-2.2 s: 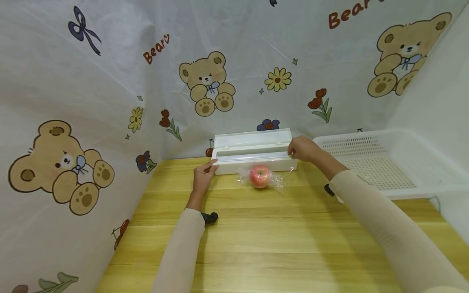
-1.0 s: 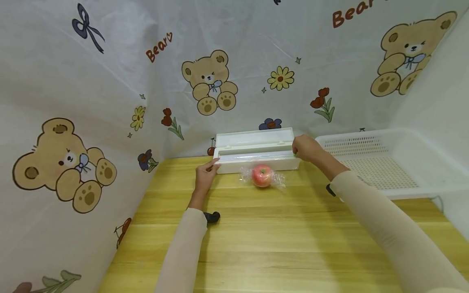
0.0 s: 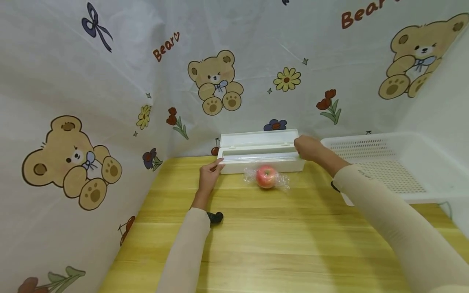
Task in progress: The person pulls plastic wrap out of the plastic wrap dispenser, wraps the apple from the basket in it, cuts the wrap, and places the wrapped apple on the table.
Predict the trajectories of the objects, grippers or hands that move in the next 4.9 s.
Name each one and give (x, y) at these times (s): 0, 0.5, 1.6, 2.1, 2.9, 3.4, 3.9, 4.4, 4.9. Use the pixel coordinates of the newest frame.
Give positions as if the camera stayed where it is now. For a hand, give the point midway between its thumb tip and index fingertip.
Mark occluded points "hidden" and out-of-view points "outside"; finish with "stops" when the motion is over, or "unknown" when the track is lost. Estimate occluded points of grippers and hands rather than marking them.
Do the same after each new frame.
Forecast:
clear plastic wrap sheet: (275, 178) (275, 178) (275, 178) (272, 177) (266, 177) (264, 179) (267, 179) stops
left hand: (226, 161) (226, 161) (227, 164) (254, 177) (262, 180) stops
right hand: (304, 151) (307, 153) (292, 160) (277, 174) (269, 177) (267, 177) (271, 176) stops

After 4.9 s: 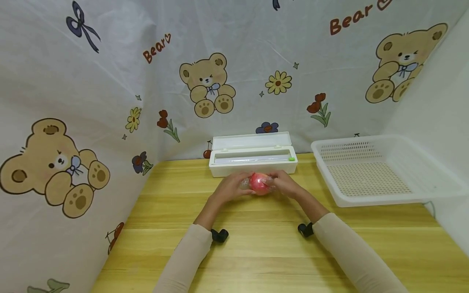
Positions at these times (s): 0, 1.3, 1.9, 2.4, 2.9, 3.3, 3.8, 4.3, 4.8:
left hand: (258, 183) (257, 188) (257, 186) (258, 186) (256, 179) (256, 176) (255, 175) (250, 167) (254, 161)

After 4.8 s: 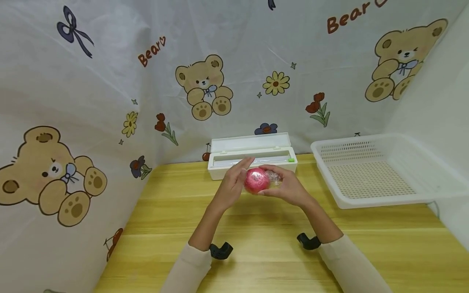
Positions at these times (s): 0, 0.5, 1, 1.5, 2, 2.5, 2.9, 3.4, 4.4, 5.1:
red apple: (256, 181) (255, 180) (251, 181) (249, 183) (254, 178) (258, 175) (259, 175) (262, 172) stops
clear plastic wrap sheet: (261, 179) (260, 179) (257, 180) (254, 182) (259, 176) (262, 174) (263, 175) (265, 172) stops
left hand: (252, 164) (253, 163) (245, 162) (240, 163) (243, 162) (249, 163) (248, 166) (245, 165) (256, 170) (249, 165)
right hand: (263, 180) (261, 180) (259, 181) (256, 181) (262, 176) (266, 173) (266, 173) (269, 171) stops

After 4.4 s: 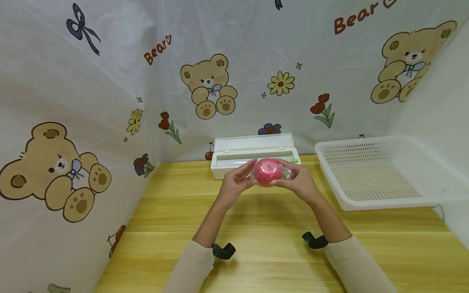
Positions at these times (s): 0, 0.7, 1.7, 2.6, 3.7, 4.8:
red apple: (267, 172) (266, 172) (266, 174) (259, 176) (264, 177) (257, 171)
clear plastic wrap sheet: (271, 172) (269, 172) (270, 174) (262, 174) (265, 176) (257, 170)

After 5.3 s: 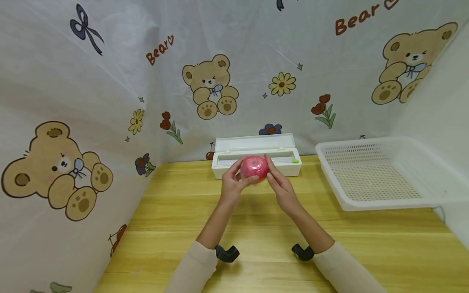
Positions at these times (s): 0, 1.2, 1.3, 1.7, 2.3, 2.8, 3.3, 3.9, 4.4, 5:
red apple: (254, 169) (253, 167) (253, 168) (252, 167) (251, 166) (256, 169) (260, 173) (272, 181) (274, 182) (266, 176)
clear plastic wrap sheet: (254, 168) (254, 167) (254, 167) (252, 166) (251, 165) (256, 168) (260, 172) (272, 180) (274, 181) (266, 175)
left hand: (256, 165) (254, 165) (254, 166) (252, 165) (251, 164) (257, 167) (262, 170) (273, 177) (275, 179) (267, 173)
right hand: (270, 166) (274, 166) (275, 166) (276, 165) (274, 165) (280, 160) (276, 161) (287, 156) (288, 158) (272, 171)

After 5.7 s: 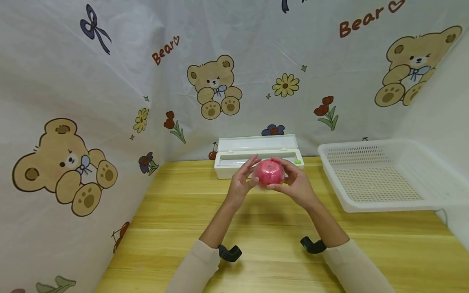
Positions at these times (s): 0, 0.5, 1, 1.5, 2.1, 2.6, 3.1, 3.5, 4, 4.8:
red apple: (269, 173) (270, 174) (272, 172) (272, 171) (269, 170) (269, 168) (270, 171) (269, 175) (268, 178) (266, 183)

